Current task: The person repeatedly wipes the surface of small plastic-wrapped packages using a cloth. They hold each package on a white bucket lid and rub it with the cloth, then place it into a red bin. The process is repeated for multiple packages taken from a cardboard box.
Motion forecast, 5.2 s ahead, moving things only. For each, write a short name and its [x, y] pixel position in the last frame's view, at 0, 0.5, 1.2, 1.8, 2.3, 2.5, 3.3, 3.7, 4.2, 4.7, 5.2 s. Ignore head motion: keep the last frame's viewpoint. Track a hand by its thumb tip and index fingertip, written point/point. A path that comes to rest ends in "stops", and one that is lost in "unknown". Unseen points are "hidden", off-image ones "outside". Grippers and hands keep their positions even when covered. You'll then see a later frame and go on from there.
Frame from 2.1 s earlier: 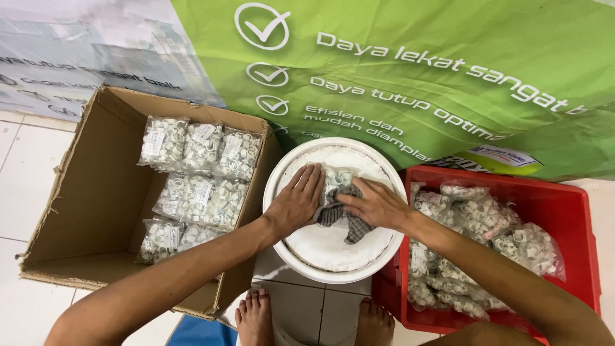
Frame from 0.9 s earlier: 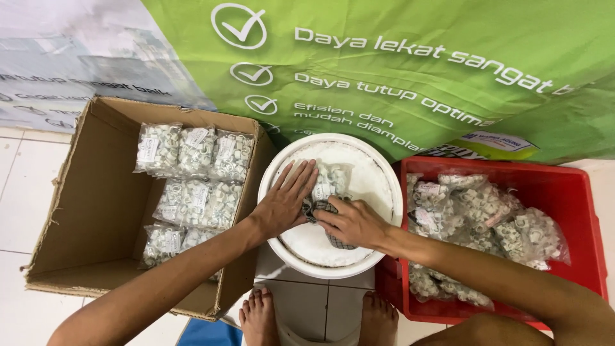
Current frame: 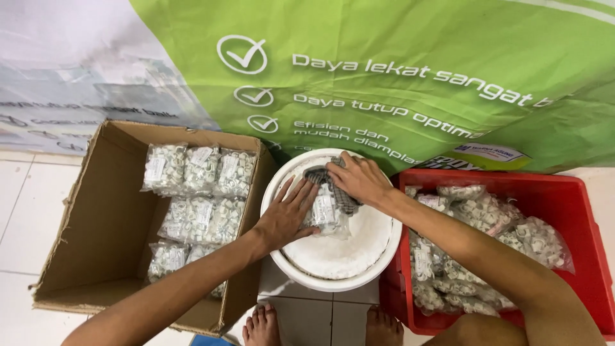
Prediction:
gray checkered cloth: [334, 185] [332, 189] [324, 241] [323, 228] [328, 193] [326, 194] [326, 223] [327, 211] [325, 195] [308, 229] [314, 224]
left hand: [322, 235]/[318, 188] [322, 237]/[314, 195] [320, 229]/[323, 184] [309, 231]/[322, 183] [318, 243]/[317, 183] [322, 236]/[315, 184] [320, 239]/[322, 184] [319, 241]/[319, 184] [321, 243]/[314, 185] [302, 230]/[309, 179] [303, 243]/[307, 180]
right hand: [330, 174]/[332, 170] [330, 200]/[330, 182] [334, 251]/[317, 242] [328, 235]/[321, 232] [327, 194]/[322, 188] [326, 195]/[322, 189] [328, 241]/[320, 223] [321, 220]/[315, 209] [323, 194]/[322, 174] [312, 248]/[302, 219] [312, 234]/[307, 224]

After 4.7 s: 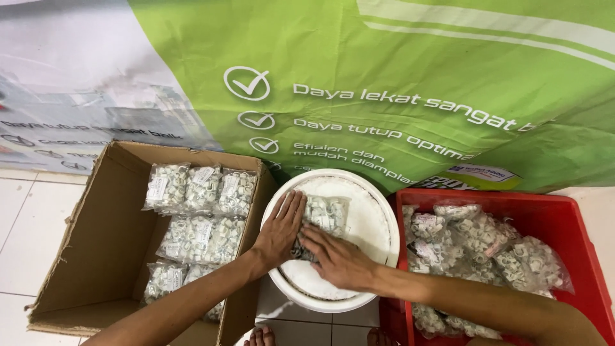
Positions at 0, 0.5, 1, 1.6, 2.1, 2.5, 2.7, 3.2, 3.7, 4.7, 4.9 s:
gray checkered cloth: [306, 249] [312, 243] [317, 206] [319, 239] [323, 232] [322, 215] [316, 239] [317, 251] [323, 256] [314, 229] [313, 240]
left hand: [300, 250]/[307, 200] [301, 263]/[305, 200] [315, 264]/[302, 201] [312, 262]/[305, 202] [313, 265]/[304, 204] [315, 265]/[305, 204] [312, 262]/[304, 203] [307, 256]/[305, 198] [305, 260]/[305, 202] [322, 264]/[304, 210] [315, 264]/[300, 209]
right hand: [310, 268]/[300, 238] [310, 254]/[305, 243] [318, 207]/[313, 203] [309, 235]/[304, 234] [317, 231]/[309, 224] [317, 216]/[316, 208] [311, 242]/[306, 231] [320, 263]/[305, 246] [305, 246]/[302, 238] [309, 223]/[312, 211] [317, 245]/[310, 227]

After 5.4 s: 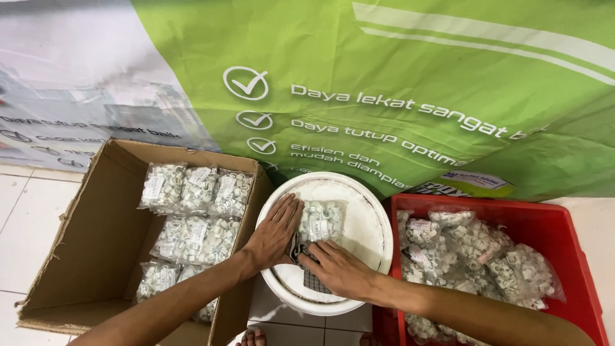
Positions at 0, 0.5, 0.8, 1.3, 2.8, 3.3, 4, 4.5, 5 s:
gray checkered cloth: [309, 265] [317, 257] [322, 232] [329, 210] [320, 263] [326, 205] [332, 197] [324, 250] [312, 257]
left hand: [300, 266]/[304, 205] [309, 264]/[315, 206] [309, 268]/[313, 207] [309, 267]/[304, 217] [314, 261]/[315, 209] [320, 264]/[313, 208] [317, 252]/[314, 196] [314, 261]/[311, 206] [301, 265]/[313, 208]
right hand: [339, 269]/[301, 256] [321, 260]/[308, 241] [330, 232]/[324, 223] [337, 211]/[335, 204] [335, 270]/[324, 260] [335, 211]/[330, 197] [335, 207]/[332, 194] [338, 265]/[327, 254] [320, 265]/[313, 256]

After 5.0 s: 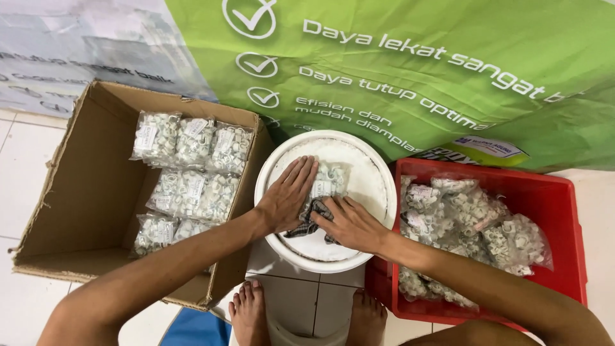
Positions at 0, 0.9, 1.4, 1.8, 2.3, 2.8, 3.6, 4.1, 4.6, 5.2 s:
gray checkered cloth: [315, 217] [328, 164] [332, 169] [328, 188] [318, 219] [307, 224] [319, 200] [330, 155] [334, 172] [332, 180]
left hand: [302, 224]/[318, 166] [327, 220]/[311, 178] [326, 216]/[317, 167] [326, 219]/[317, 172] [309, 224]/[321, 169] [311, 194]/[319, 166] [324, 218]/[322, 165] [325, 215]/[319, 169] [326, 215]/[317, 173] [325, 216]/[312, 176]
right hand: [323, 225]/[316, 215] [334, 163]/[333, 154] [332, 183]/[341, 169] [331, 201]/[338, 189] [321, 232]/[321, 214] [331, 245]/[307, 222] [339, 203]/[321, 192] [338, 156]/[331, 145] [338, 178]/[342, 167] [337, 192]/[337, 178]

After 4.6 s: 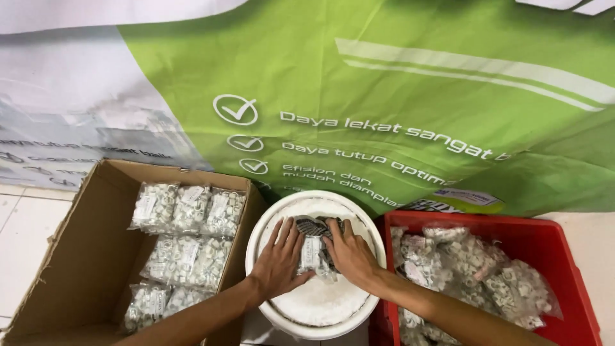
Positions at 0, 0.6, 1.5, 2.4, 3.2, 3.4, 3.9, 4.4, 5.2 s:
gray checkered cloth: [320, 232] [319, 239] [310, 298] [308, 279] [313, 225] [310, 239] [307, 279] [309, 257] [312, 236]
left hand: [316, 275]/[305, 232] [315, 276]/[301, 236] [314, 274]/[305, 224] [300, 277]/[303, 225] [315, 280]/[303, 230] [314, 279]/[303, 226] [300, 275]/[304, 224] [307, 278]/[304, 223] [313, 278]/[302, 228]
right hand: [324, 237]/[327, 226] [324, 252]/[324, 236] [327, 299]/[305, 298] [320, 280]/[307, 272] [322, 238]/[315, 218] [322, 257]/[312, 238] [320, 296]/[305, 277] [320, 265]/[310, 249] [317, 248]/[313, 234]

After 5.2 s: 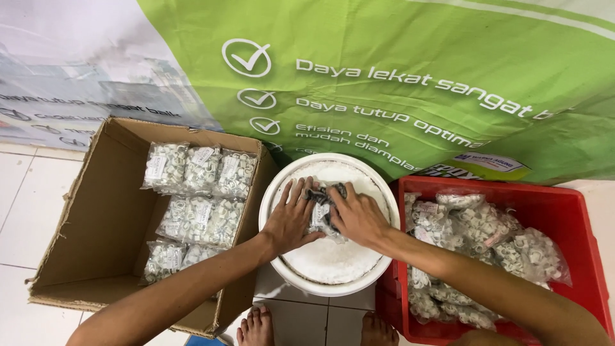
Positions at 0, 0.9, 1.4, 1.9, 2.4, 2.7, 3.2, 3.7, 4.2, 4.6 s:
gray checkered cloth: [327, 199] [318, 226] [328, 183] [328, 184] [323, 222] [318, 246] [307, 223] [316, 176] [321, 181] [325, 218]
left hand: [326, 240]/[316, 191] [313, 238]/[316, 183] [325, 235]/[315, 184] [324, 236]/[313, 183] [323, 232]/[318, 181] [324, 230]/[317, 180] [296, 214]/[319, 183] [323, 235]/[311, 194] [324, 235]/[312, 192] [319, 233]/[315, 183]
right hand: [332, 211]/[328, 196] [330, 235]/[323, 225] [338, 191]/[332, 173] [336, 200]/[340, 183] [337, 239]/[336, 223] [337, 272]/[324, 251] [334, 232]/[306, 211] [326, 178]/[321, 167] [327, 188]/[332, 176] [332, 234]/[330, 217]

